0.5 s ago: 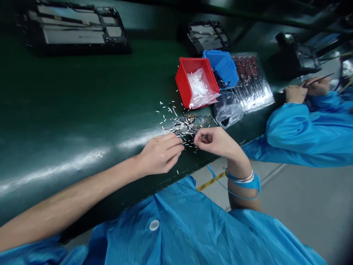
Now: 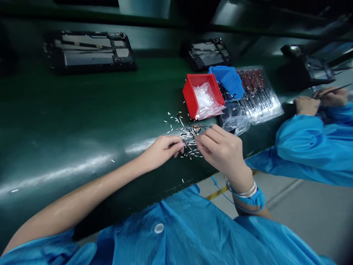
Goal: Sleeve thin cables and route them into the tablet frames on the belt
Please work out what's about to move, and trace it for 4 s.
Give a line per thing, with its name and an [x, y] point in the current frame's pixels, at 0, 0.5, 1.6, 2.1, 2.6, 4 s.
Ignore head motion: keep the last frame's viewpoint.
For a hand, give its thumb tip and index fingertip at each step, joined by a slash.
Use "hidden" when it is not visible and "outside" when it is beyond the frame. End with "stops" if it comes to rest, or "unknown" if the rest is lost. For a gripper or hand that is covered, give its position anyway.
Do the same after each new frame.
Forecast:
black tablet frame with silver panels: [91, 51] [91, 51] [91, 51] hidden hidden [119, 150]
thin black cable: [190, 135] [180, 129] [170, 120] [215, 96] [207, 103] [98, 151]
left hand: [186, 144]/[183, 154] [181, 133]/[183, 136] [171, 117]/[171, 106] unknown
right hand: [198, 138]/[199, 146] [182, 131]/[178, 131] [177, 118]/[169, 117] [210, 97]/[212, 94] [197, 107]/[200, 106] [95, 142]/[95, 141]

